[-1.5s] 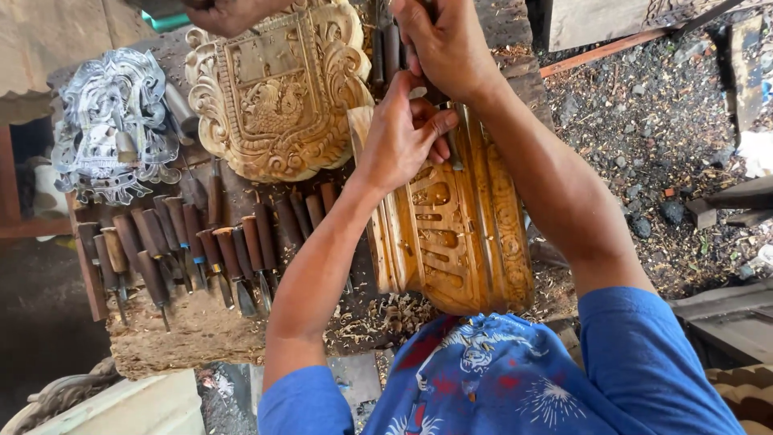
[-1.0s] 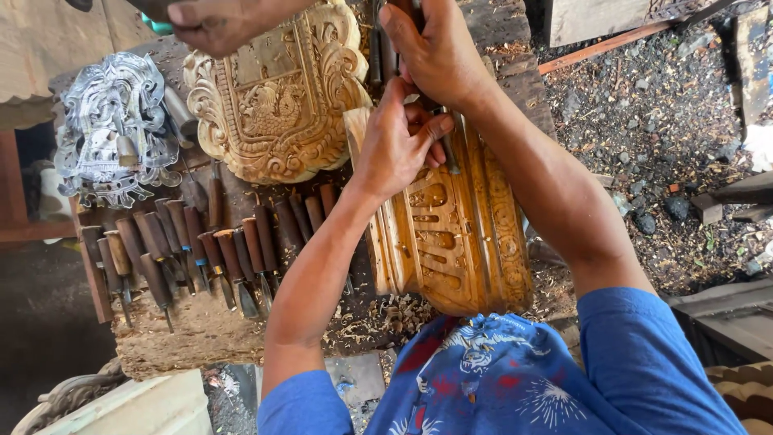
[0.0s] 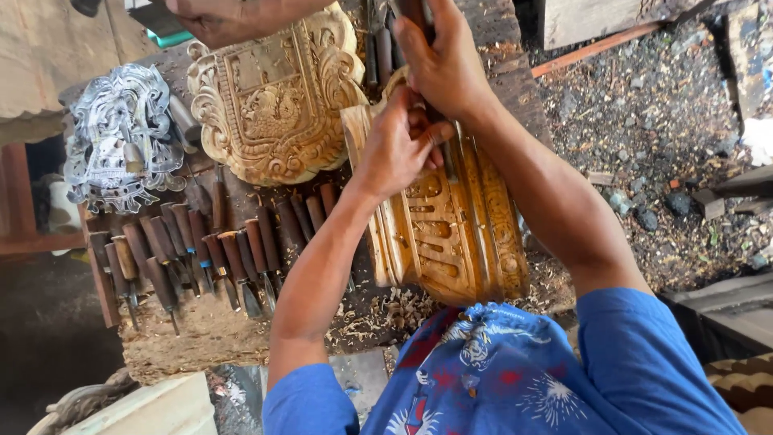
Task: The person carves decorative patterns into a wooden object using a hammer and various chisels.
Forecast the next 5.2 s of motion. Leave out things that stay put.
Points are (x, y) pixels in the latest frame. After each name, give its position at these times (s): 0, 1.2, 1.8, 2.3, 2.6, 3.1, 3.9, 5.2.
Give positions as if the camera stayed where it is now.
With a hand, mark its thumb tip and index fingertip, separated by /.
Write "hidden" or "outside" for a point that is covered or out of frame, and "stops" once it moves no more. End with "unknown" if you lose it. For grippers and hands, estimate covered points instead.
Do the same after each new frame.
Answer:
long chisel with dark wooden handle: (428, 92) (436, 99) (445, 101) (529, 174) (376, 136) (351, 212) (323, 141) (391, 48)
carved wooden block with fluted and beaded moulding: (442, 203) (442, 203) (442, 203) (442, 203) (442, 203) (442, 203) (442, 203) (453, 188)
left hand: (443, 125)/(434, 96) (451, 139)/(440, 107) (457, 141)/(452, 105) (489, 197)/(510, 160) (417, 191)/(404, 159) (396, 212)/(380, 203) (362, 160)/(349, 140) (411, 79)/(401, 61)
right hand: (404, 26)/(403, 10) (412, 38)/(412, 5) (425, 31)/(430, 9) (552, 138)/(624, 127) (527, 206)/(578, 121) (482, 265)/(478, 236) (498, 152)/(495, 131) (493, 55)/(470, 47)

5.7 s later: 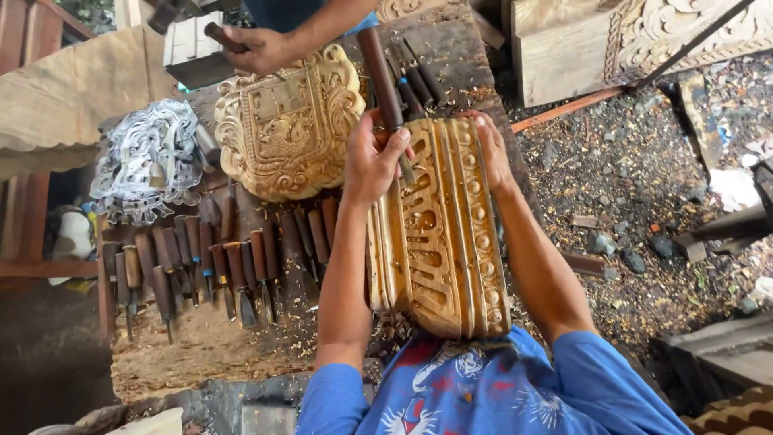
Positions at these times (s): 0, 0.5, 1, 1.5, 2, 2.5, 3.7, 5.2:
long chisel with dark wooden handle: (390, 106) (426, 105) (433, 114) (431, 111) (433, 110) (436, 114) (490, 320) (491, 303)
left hand: (407, 131)/(399, 116) (435, 130)/(428, 112) (444, 134)/(429, 105) (442, 135)/(427, 110) (444, 131)/(427, 108) (450, 137)/(435, 112) (505, 356)/(476, 316) (504, 336)/(475, 302)
right hand: (479, 121)/(461, 116) (430, 51)/(432, 9) (424, 40)/(413, 46) (420, 43)/(409, 41) (418, 42)/(409, 33) (423, 45)/(416, 41) (505, 385)/(485, 322) (507, 342)/(484, 291)

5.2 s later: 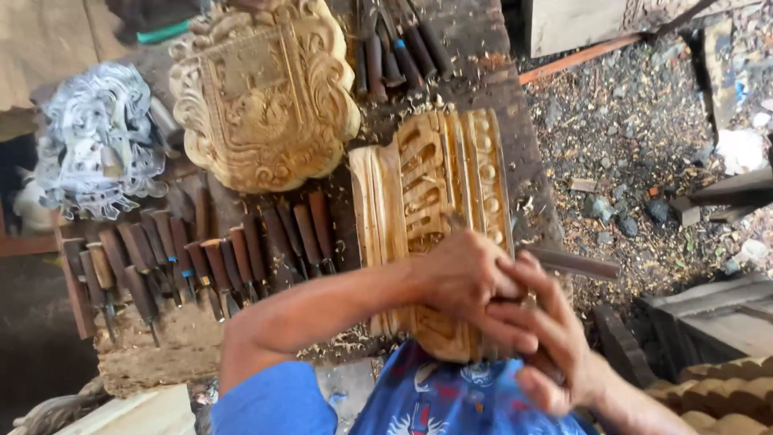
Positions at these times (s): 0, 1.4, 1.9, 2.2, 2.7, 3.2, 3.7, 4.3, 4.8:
long chisel with dark wooden handle: (506, 308) (512, 292) (510, 263) (512, 256) (513, 255) (511, 233) (512, 240) (512, 243) (513, 221)
left hand: (520, 347)/(487, 301) (528, 327)/(491, 289) (530, 301)/(490, 267) (535, 306)/(494, 266) (533, 288)/(491, 255) (533, 269)/(496, 243) (536, 268)/(501, 242) (539, 266)/(509, 241) (543, 245)/(513, 232)
right hand: (525, 359)/(499, 294) (531, 344)/(505, 280) (533, 315)/(507, 256) (532, 324)/(509, 262) (528, 311)/(503, 252) (534, 294)/(505, 236) (532, 283)/(507, 226) (537, 288)/(508, 232) (538, 267)/(511, 219)

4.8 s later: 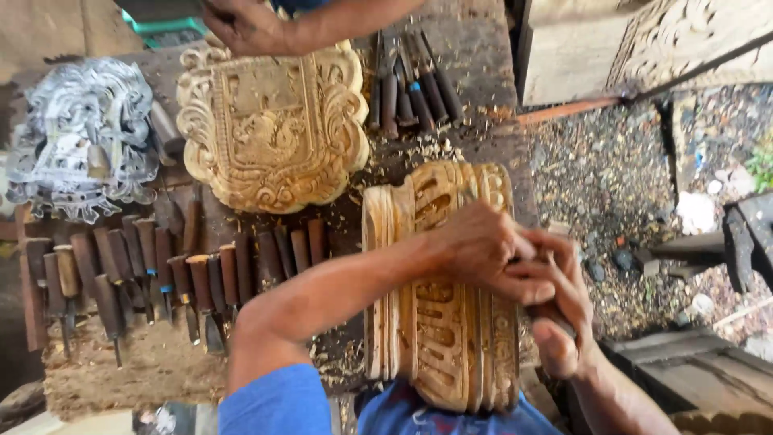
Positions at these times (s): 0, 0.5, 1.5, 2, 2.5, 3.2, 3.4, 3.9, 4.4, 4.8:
long chisel with dark wooden handle: (515, 272) (510, 263) (506, 147) (446, 122) (442, 123) (442, 125) (439, 123) (444, 141) (352, 119) (387, 181)
left hand: (541, 297)/(510, 279) (544, 293)/(530, 271) (516, 170)/(497, 170) (473, 149)/(458, 100) (455, 148)/(427, 103) (455, 151)/(430, 112) (454, 152)/(428, 113) (461, 161)/(436, 124) (377, 150)/(360, 104) (407, 208)/(403, 173)
right hand: (542, 322)/(514, 270) (543, 320)/(524, 263) (616, 251)/(612, 197) (447, 24)/(436, 17) (429, 30)/(417, 40) (424, 30)/(420, 38) (423, 39)/(412, 35) (432, 49)/(422, 44) (489, 253)/(480, 207) (564, 287)/(542, 272)

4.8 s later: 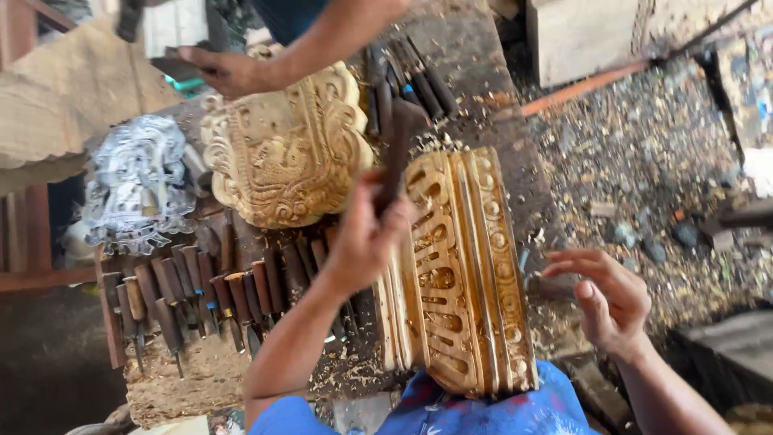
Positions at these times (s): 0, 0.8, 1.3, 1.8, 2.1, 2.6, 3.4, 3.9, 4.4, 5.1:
long chisel with dark wooden handle: (391, 184) (543, 268) (546, 237) (441, 141) (477, 146) (458, 135) (457, 144) (460, 147) (460, 146) (453, 200)
left hand: (409, 207)/(407, 176) (547, 296)/(559, 257) (537, 260)/(545, 216) (453, 160)/(444, 123) (485, 167)/(478, 123) (469, 160)/(447, 116) (466, 162)/(447, 124) (472, 167)/(452, 139) (472, 167)/(453, 142) (452, 225)/(468, 209)
right hand: (587, 283)/(566, 270) (642, 319)/(637, 251) (639, 332)/(638, 264) (593, 231)/(590, 198) (501, 75)/(499, 47) (453, 52)/(434, 78) (445, 66)/(433, 96) (447, 69)/(438, 98) (449, 65)/(441, 90) (581, 405)/(538, 375)

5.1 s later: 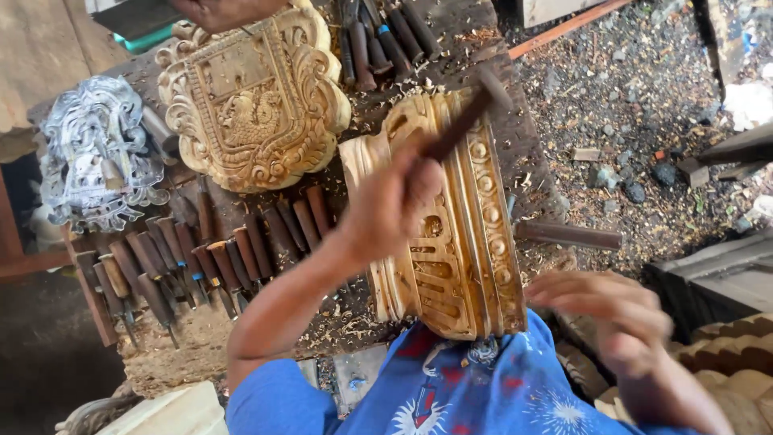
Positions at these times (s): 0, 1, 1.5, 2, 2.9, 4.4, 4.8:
long chisel with dark wooden handle: (437, 150) (479, 298) (473, 299) (470, 288) (472, 279) (470, 268) (473, 266)
left hand: (440, 179)/(454, 158) (482, 355)/(495, 308) (476, 351)/(484, 308) (478, 339)/(481, 299) (485, 325)/(463, 281) (486, 314)/(466, 273) (487, 306)/(476, 269)
right hand: (579, 339)/(533, 316) (483, 378)/(475, 314) (468, 376)/(468, 311) (466, 364)/(465, 299) (468, 356)/(464, 292) (466, 340)/(463, 278) (467, 333)/(466, 272)

